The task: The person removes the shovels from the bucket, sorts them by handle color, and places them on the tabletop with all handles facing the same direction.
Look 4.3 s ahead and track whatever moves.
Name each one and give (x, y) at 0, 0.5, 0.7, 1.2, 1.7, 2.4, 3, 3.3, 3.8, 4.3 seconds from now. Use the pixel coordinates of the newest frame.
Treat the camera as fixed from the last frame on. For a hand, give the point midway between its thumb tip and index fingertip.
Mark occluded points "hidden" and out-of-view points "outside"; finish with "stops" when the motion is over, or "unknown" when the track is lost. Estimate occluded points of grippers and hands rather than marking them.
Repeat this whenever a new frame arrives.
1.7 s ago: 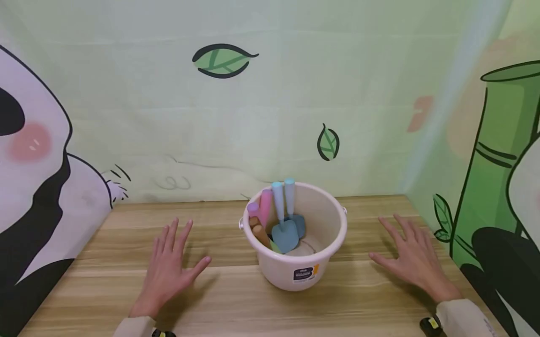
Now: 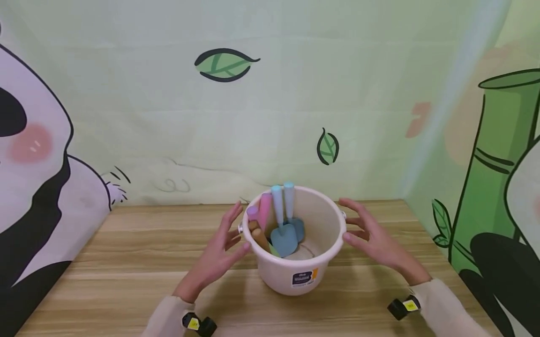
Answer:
pale pink plastic bucket: (294, 245) (293, 246) (294, 246) (294, 246) (294, 246) (290, 245) (275, 245) (266, 244) (243, 245) (221, 247)
light blue toy shovel: (290, 218) (290, 218) (290, 218) (290, 218) (290, 218) (290, 218) (273, 219) (264, 218) (243, 219) (222, 220)
light blue toy shovel: (280, 225) (280, 225) (280, 225) (280, 225) (280, 225) (280, 225) (263, 224) (255, 225) (233, 226) (213, 227)
left hand: (245, 219) (251, 218) (252, 219) (251, 219) (252, 218) (248, 219) (234, 220) (225, 220) (202, 222) (180, 226)
right hand: (332, 213) (329, 214) (329, 215) (331, 214) (331, 215) (327, 213) (312, 211) (303, 210) (281, 209) (260, 208)

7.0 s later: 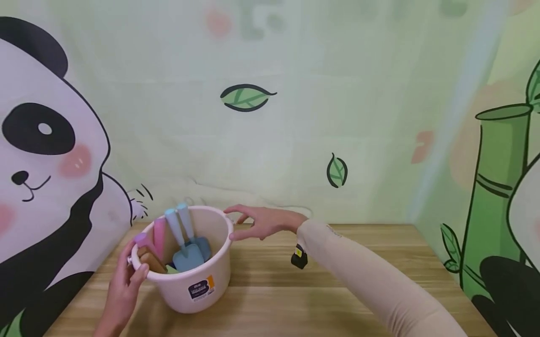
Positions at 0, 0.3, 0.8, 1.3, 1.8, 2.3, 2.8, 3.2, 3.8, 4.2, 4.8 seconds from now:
light blue toy shovel: (192, 238) (192, 238) (192, 238) (192, 238) (192, 238) (190, 236) (190, 236) (192, 229) (199, 215) (199, 202) (216, 184)
right hand: (228, 220) (225, 215) (208, 204) (185, 202) (179, 205) (182, 209) (184, 210) (187, 203) (195, 187) (197, 172) (217, 153)

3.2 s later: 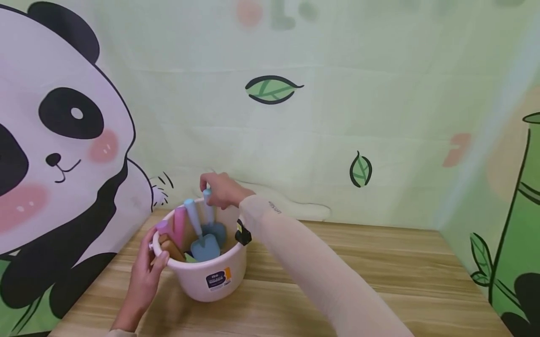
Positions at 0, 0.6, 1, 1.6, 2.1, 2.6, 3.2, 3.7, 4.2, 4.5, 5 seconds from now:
light blue toy shovel: (212, 221) (220, 207) (221, 195) (239, 178) (272, 173) (302, 179) (338, 190) (368, 197) (392, 206) (405, 211) (410, 218)
right hand: (207, 194) (216, 179) (220, 164) (240, 146) (270, 143) (298, 150) (333, 160) (362, 167) (383, 173) (395, 178) (400, 183)

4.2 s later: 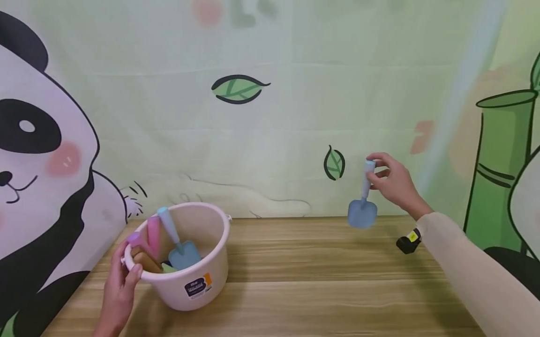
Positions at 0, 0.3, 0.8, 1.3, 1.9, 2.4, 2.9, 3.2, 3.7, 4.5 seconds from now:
light blue toy shovel: (364, 197) (378, 200) (383, 207) (384, 220) (389, 236) (389, 243) (389, 246) (389, 248) (390, 255) (389, 260)
right hand: (355, 165) (367, 170) (372, 174) (371, 185) (372, 198) (370, 205) (370, 209) (369, 212) (366, 221) (364, 226)

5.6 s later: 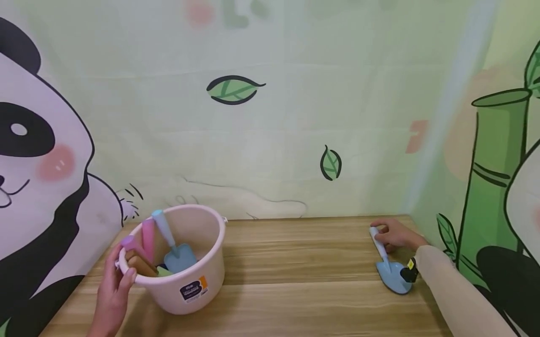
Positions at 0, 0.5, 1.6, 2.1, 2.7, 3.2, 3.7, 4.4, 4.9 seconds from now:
right hand: (363, 227) (363, 227) (361, 210) (352, 205) (343, 202) (334, 198) (322, 194) (305, 189) (292, 185)

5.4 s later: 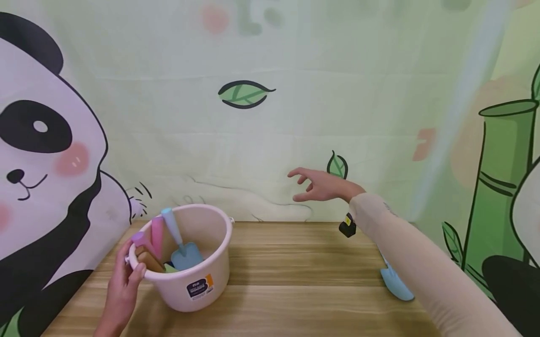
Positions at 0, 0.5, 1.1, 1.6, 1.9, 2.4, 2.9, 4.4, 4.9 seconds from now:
right hand: (286, 186) (269, 185) (250, 185) (231, 184) (218, 185) (197, 190) (182, 196) (168, 216) (172, 215)

